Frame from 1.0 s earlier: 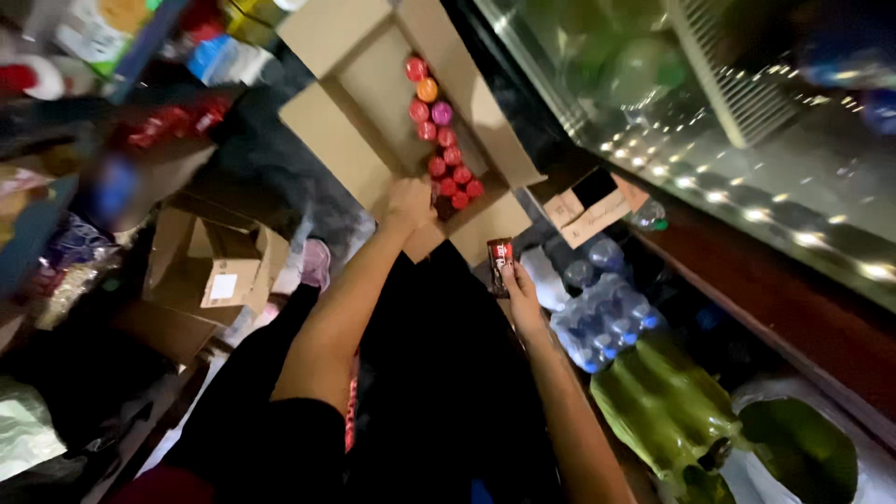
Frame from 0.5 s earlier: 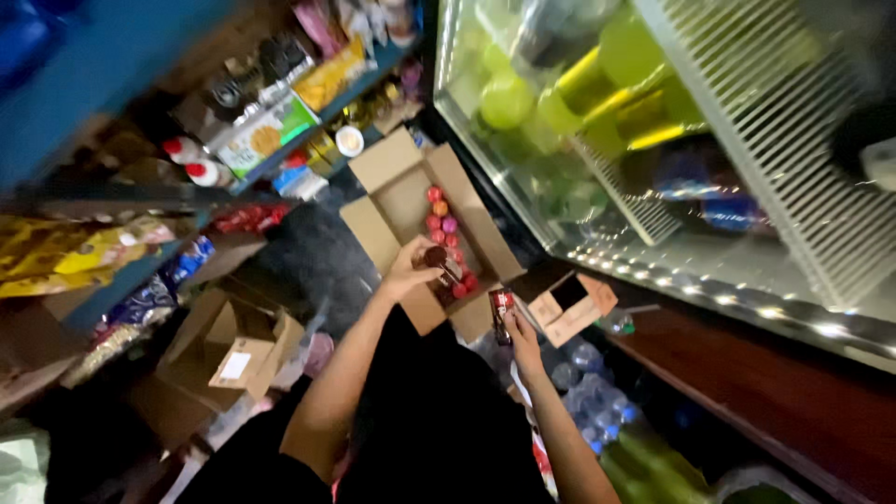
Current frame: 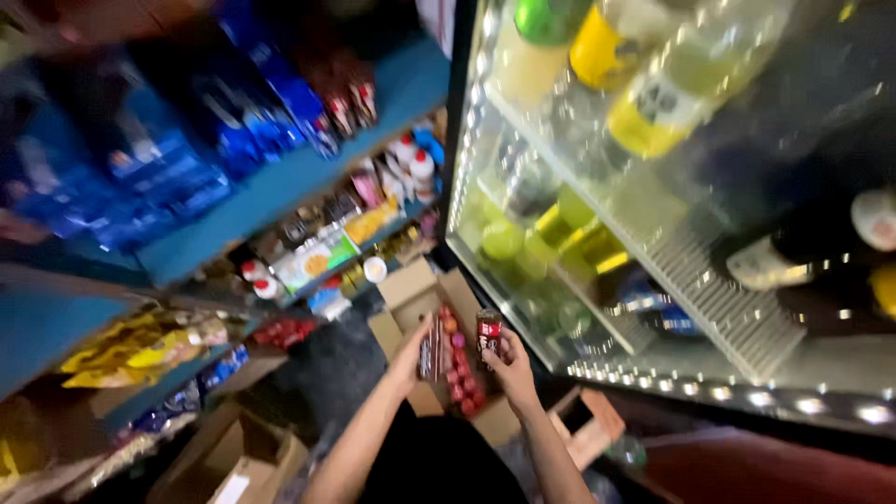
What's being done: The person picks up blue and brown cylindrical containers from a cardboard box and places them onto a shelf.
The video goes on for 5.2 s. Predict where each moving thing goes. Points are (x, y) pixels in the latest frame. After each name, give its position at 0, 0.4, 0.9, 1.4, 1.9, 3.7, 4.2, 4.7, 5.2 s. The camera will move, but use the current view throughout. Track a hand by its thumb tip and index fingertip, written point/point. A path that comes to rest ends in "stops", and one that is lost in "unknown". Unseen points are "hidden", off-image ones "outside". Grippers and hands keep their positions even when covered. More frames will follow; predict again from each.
brown cylindrical cookie pack: (489, 337) (438, 189) (389, 35) (346, 6) (345, 37) hidden hidden hidden hidden
brown cylindrical cookie pack: (431, 350) (407, 337) (402, 315) (395, 313) (394, 317) (407, 110) (379, 23) (392, 73) hidden
left hand: (432, 312)/(442, 332) (409, 303)/(411, 312) (406, 281)/(410, 289) (397, 282)/(402, 281) (395, 291)/(400, 287) (396, 298)/(398, 290) unknown
right hand: (482, 350)/(492, 327) (435, 207)/(437, 185) (387, 56)/(395, 29) (345, 32)/(353, 15) (351, 44)/(340, 32) (399, 132)/(411, 104) (370, 43)/(382, 19) (385, 79)/(385, 53) (441, 157)/(440, 135)

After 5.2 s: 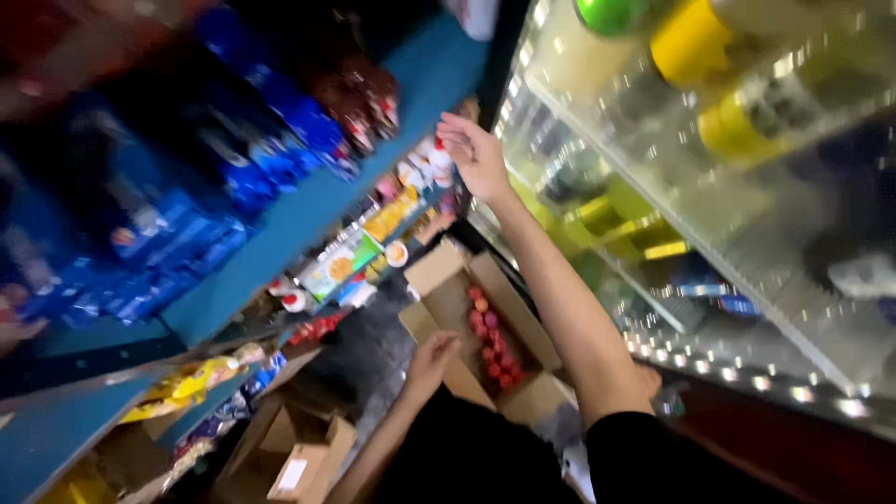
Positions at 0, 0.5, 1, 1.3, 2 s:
left hand: (458, 339)/(459, 333) (480, 364)/(476, 361) (493, 381)/(489, 385) stops
right hand: (449, 141)/(446, 116) (524, 363)/(525, 355) (549, 452)/(549, 446) (555, 464)/(555, 458) (551, 464)/(553, 458)

